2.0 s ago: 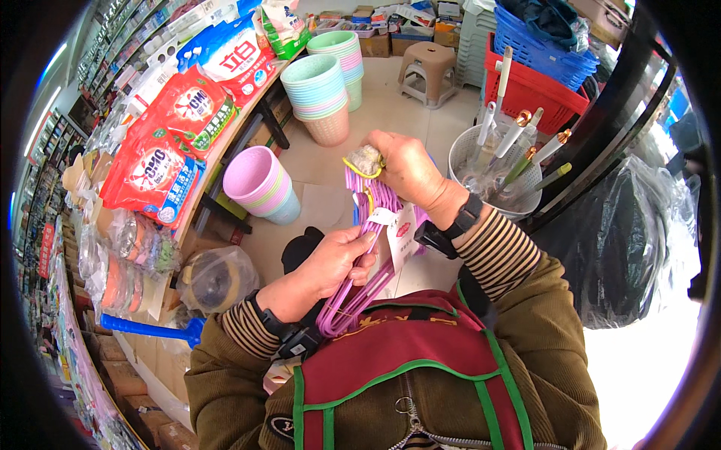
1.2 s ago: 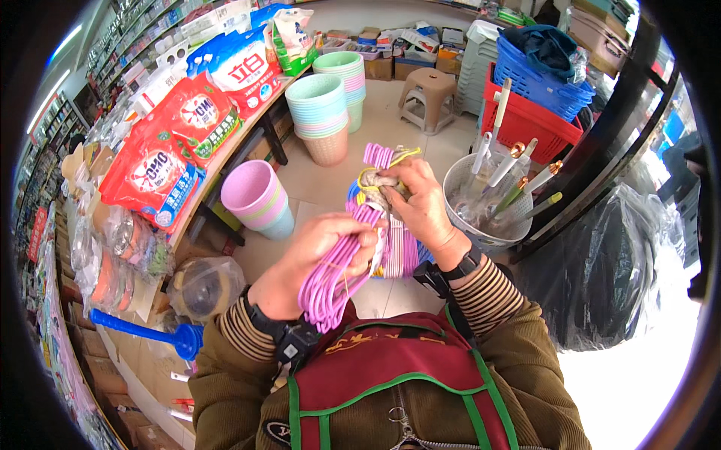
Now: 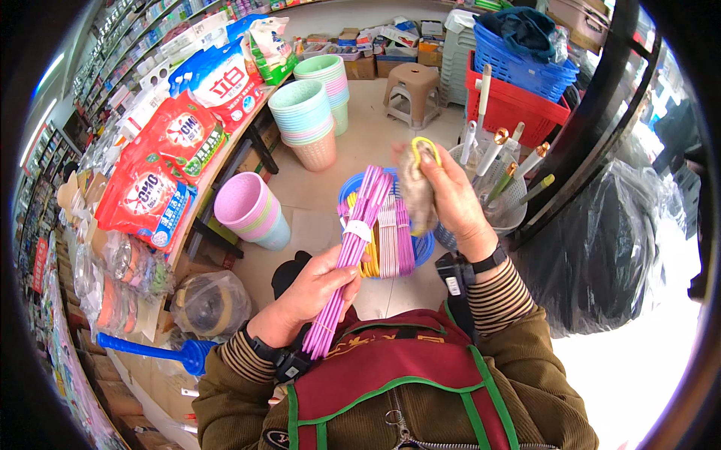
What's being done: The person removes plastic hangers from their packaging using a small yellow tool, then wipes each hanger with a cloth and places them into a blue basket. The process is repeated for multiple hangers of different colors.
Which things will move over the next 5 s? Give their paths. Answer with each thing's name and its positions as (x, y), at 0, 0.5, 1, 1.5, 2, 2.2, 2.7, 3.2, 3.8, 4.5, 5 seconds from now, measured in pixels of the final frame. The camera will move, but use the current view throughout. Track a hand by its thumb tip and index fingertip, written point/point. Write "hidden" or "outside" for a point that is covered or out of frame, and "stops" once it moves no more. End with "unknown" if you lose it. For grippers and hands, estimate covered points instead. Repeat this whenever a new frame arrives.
bundle of pink hangers: (350, 253) (354, 260) (345, 273) (339, 259) (345, 258) (346, 260) (345, 259) (339, 236) (331, 233) (338, 234) (316, 201)
gray cloth with yellow trim: (417, 189) (394, 199) (372, 209) (380, 224) (390, 216) (388, 215) (385, 209) (381, 224) (380, 211) (389, 205) (404, 207)
left hand: (354, 270)/(369, 262) (356, 281)/(365, 272) (353, 279)/(365, 270) (341, 269)/(361, 266) (345, 273)/(367, 268) (347, 276)/(366, 271) (349, 269)/(363, 264) (341, 264)/(346, 252) (336, 256)/(339, 249) (342, 256)/(344, 248) (319, 261)/(321, 244)
right hand: (420, 162)/(405, 152) (387, 162)/(378, 158) (371, 171)/(366, 154) (373, 190)/(369, 156) (382, 186)/(381, 164) (383, 188)/(378, 171) (384, 185)/(389, 172) (385, 176)/(366, 182) (393, 174)/(368, 177) (386, 191)/(394, 163) (399, 171)/(388, 181)

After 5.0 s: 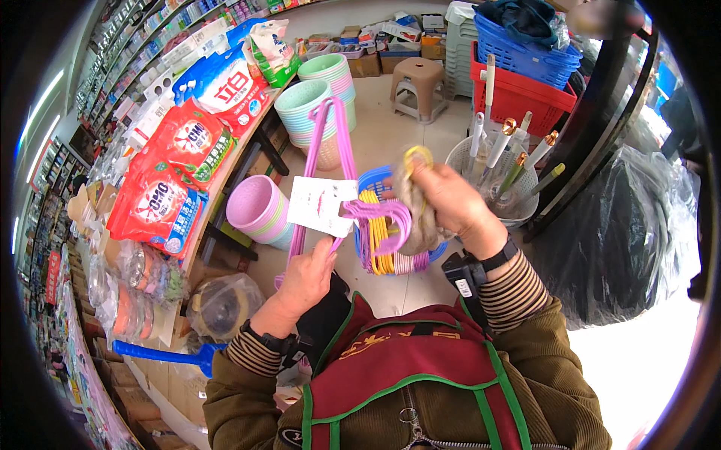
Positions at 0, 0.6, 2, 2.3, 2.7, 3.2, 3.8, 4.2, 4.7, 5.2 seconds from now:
bundle of pink hangers: (327, 200) (321, 204) (298, 213) (285, 212) (281, 210) (318, 199) (330, 192) (363, 193) (304, 246) (324, 244)
gray cloth with yellow trim: (416, 202) (386, 224) (340, 244) (337, 222) (389, 260) (341, 206) (380, 277) (351, 271) (391, 261) (351, 301)
left hand: (333, 260)/(334, 244) (325, 223)/(338, 218) (285, 184)/(280, 191) (271, 179)/(277, 182) (259, 182)/(269, 179) (304, 201)/(329, 215) (299, 190)/(329, 195) (291, 184)/(315, 179) (299, 192)/(301, 205) (310, 208)/(316, 210)
right hand: (409, 167)/(398, 177) (381, 181)/(372, 179) (360, 261)/(339, 254) (345, 243)/(333, 226) (371, 214)/(367, 203) (338, 236)/(338, 228) (338, 216)/(327, 223) (352, 233)/(336, 246) (372, 220)/(376, 213) (351, 283)/(337, 265)

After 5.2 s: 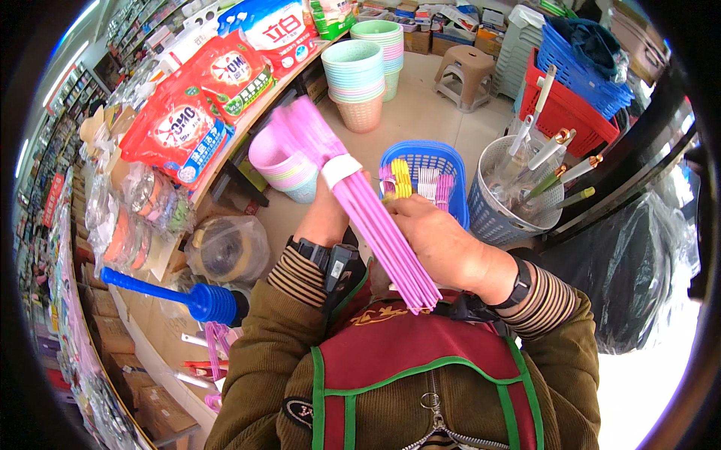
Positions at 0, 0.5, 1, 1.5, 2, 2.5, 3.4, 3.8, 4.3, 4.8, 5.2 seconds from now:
bundle of pink hangers: (358, 200) (391, 190) (384, 186) (370, 183) (365, 170) (367, 160) (356, 153) (382, 180) (417, 194) (402, 225) (393, 231)
gray cloth with yellow trim: (384, 264) (380, 230) (376, 231) (432, 281) (419, 281) (411, 282) (428, 164) (418, 141) (436, 158) (414, 184) (403, 193)
left hand: (353, 160)/(358, 164) (355, 150)/(378, 156) (340, 150)/(359, 147) (318, 130)/(338, 121) (305, 122)/(323, 115) (307, 114)/(321, 115) (339, 151)/(338, 138) (420, 200)/(423, 177) (372, 175)/(377, 176) (374, 215)/(376, 209) (373, 219)/(376, 219)
right hand: (389, 245)/(377, 223) (402, 241)/(398, 224) (385, 242)/(372, 230) (417, 280)/(397, 279) (404, 271)/(397, 254) (409, 267)/(400, 247) (385, 228)/(408, 170) (397, 209)/(413, 177) (418, 210)/(434, 189) (405, 237)/(415, 213) (402, 246)/(409, 219)

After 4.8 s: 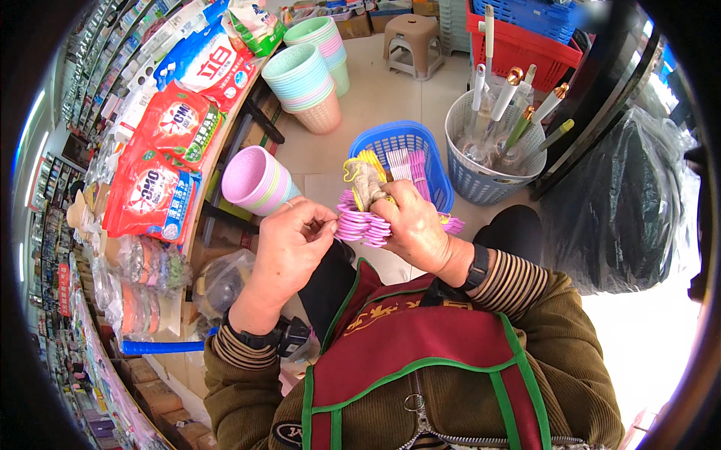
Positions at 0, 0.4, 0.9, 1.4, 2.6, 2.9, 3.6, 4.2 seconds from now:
bundle of pink hangers: (366, 225) (361, 233) (359, 239) (366, 243) (367, 234) (380, 226) (355, 190) (333, 205)
gray cloth with yellow trim: (366, 180) (360, 192) (360, 201) (360, 204) (354, 202) (376, 216) (409, 153) (408, 168)
left hand: (331, 226)/(331, 221) (327, 233)/(332, 231) (331, 222)/(334, 216) (323, 227)/(324, 232) (336, 209)/(330, 216) (347, 217)/(348, 223) (336, 140)/(337, 158) (299, 160)/(298, 195)
right hand: (374, 236)/(375, 210) (376, 245)/(372, 217) (379, 251)/(373, 225) (385, 250)/(374, 226) (379, 246)/(375, 221) (379, 225)/(381, 197) (407, 109)/(406, 87) (398, 128)/(393, 126)

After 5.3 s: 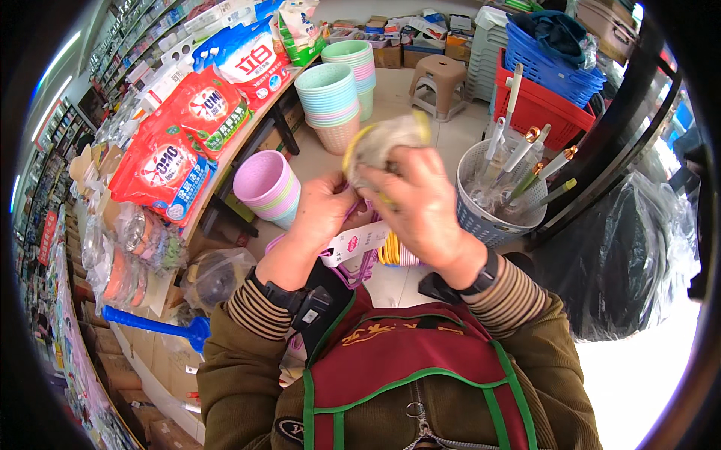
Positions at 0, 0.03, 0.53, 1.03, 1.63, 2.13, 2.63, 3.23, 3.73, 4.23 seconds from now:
bundle of pink hangers: (355, 238) (358, 238) (384, 230) (387, 215) (394, 223) (366, 209) (381, 206) (356, 210) (328, 228) (272, 243)
gray cloth with yellow trim: (383, 150) (376, 144) (399, 148) (455, 162) (464, 186) (494, 182) (411, 175) (480, 182) (385, 249) (419, 299)
left hand: (362, 180)/(360, 190) (367, 181)/(365, 190) (398, 192)/(394, 200) (391, 199)/(386, 203) (385, 188)/(388, 199) (335, 165)/(345, 183) (331, 151)/(348, 182) (289, 156)/(312, 180) (245, 177)/(267, 203) (173, 198)/(196, 222)
right hand: (397, 186)/(394, 164) (389, 190)/(381, 169) (417, 167)/(413, 157) (448, 135)/(451, 127) (466, 136)/(458, 140) (516, 133)/(504, 136) (420, 166)/(405, 140) (452, 188)/(442, 190) (391, 256)/(395, 243) (409, 292)/(403, 286)

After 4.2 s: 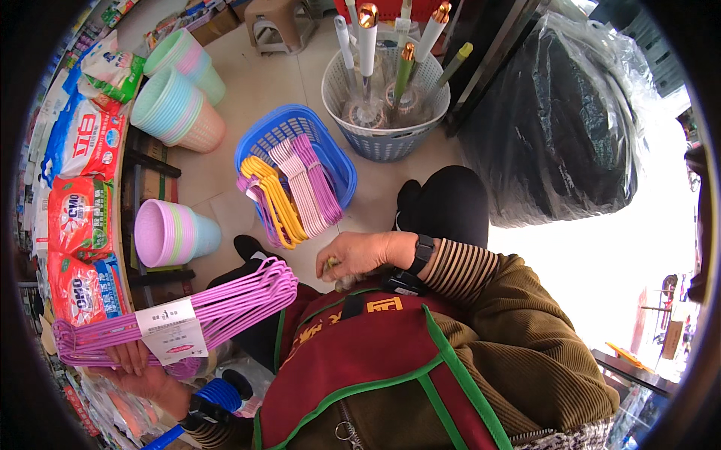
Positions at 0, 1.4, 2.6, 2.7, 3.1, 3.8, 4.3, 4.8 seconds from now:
bundle of pink hangers: (175, 324) (217, 221) (229, 235) (228, 228) (232, 226) (242, 235) (250, 236) (264, 230)
gray cloth with yellow trim: (344, 276) (344, 215) (361, 248) (363, 252) (353, 264) (364, 230) (372, 205) (378, 201)
left hand: (90, 362)/(116, 362) (125, 239)/(148, 240) (154, 246)/(163, 223) (157, 243)/(164, 217) (139, 240)/(142, 216) (145, 247)/(163, 221) (136, 253)/(150, 250) (181, 266)/(155, 248)
right hand: (327, 276)/(319, 270) (330, 196)/(320, 174) (331, 201)/(322, 219) (336, 206)/(323, 225) (345, 226)/(327, 229) (344, 206)/(333, 217) (369, 166)/(353, 170) (358, 143)/(347, 158)

